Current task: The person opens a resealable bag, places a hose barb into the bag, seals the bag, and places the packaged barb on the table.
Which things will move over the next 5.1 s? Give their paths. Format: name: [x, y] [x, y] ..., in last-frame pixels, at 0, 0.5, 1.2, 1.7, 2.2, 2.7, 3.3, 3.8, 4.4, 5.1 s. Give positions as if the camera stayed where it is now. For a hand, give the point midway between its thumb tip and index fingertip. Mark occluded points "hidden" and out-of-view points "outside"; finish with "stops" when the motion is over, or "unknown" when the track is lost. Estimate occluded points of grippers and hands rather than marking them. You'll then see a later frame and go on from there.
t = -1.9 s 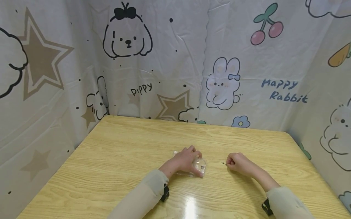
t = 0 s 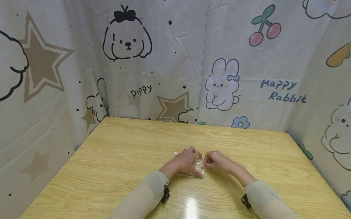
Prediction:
small brass hose barb: [223, 163] [223, 163] [223, 163] [222, 164] [220, 165] [219, 164] [218, 160] [209, 161] [204, 163] hidden
right hand: [205, 163] [216, 158] [223, 160] [221, 162] [220, 162] [219, 163] [218, 160] [210, 160] [205, 162] [227, 162]

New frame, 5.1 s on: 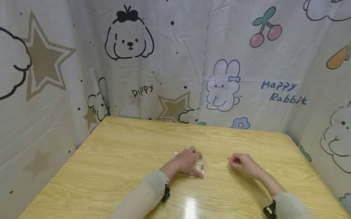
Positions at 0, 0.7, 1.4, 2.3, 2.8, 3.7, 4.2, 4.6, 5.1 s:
small brass hose barb: hidden [238, 170] [236, 169] [229, 165] [215, 163] [203, 165] hidden hidden hidden
right hand: [228, 162] [236, 167] [235, 168] [229, 165] [216, 162] [204, 164] [218, 162] [229, 162] [232, 164]

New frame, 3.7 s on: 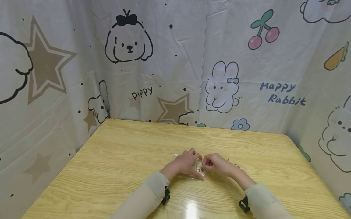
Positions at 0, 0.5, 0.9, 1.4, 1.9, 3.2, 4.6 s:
small brass hose barb: [232, 168] [232, 168] [232, 168] [232, 168] [232, 167] [227, 166] [204, 167]
right hand: [203, 165] [217, 163] [229, 163] [232, 165] [230, 166] [227, 165] [204, 166]

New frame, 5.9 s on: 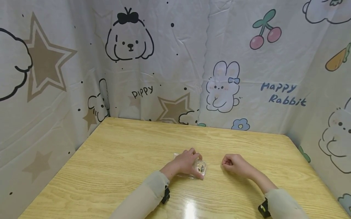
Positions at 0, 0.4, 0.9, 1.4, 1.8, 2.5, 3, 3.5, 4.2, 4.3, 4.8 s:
small brass hose barb: hidden hidden [231, 166] [229, 166] [227, 166] [225, 167] [219, 164] [210, 163] [202, 166] [202, 166] hidden
right hand: [221, 163] [228, 163] [229, 165] [227, 165] [226, 165] [224, 165] [219, 163] [211, 162] [203, 165] [203, 165] [218, 161]

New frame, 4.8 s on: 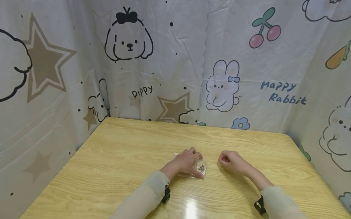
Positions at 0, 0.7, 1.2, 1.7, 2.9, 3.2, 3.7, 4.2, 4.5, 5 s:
small brass hose barb: [239, 165] [239, 165] [239, 165] [238, 166] [236, 168] [233, 165] [223, 161] [214, 160] [209, 161] [202, 166]
right hand: [219, 160] [234, 161] [238, 162] [236, 163] [234, 166] [232, 163] [224, 161] [215, 160] [210, 161] [203, 166]

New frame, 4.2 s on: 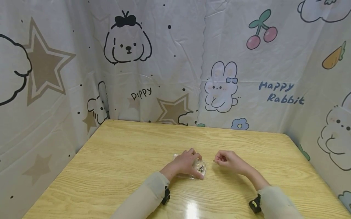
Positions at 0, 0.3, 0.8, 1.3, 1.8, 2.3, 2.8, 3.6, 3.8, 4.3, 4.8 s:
small brass hose barb: [213, 161] [208, 162] [201, 167] [202, 168] hidden hidden hidden hidden hidden hidden hidden
small brass hose barb: [235, 164] [235, 164] [235, 164] [235, 164] [235, 164] [235, 164] [235, 164] [234, 164] [234, 165] [230, 164] [222, 162]
right hand: [214, 160] [209, 162] [202, 167] [203, 166] [217, 163] [230, 163] [234, 162] [233, 165] [232, 165] [230, 163] [223, 161]

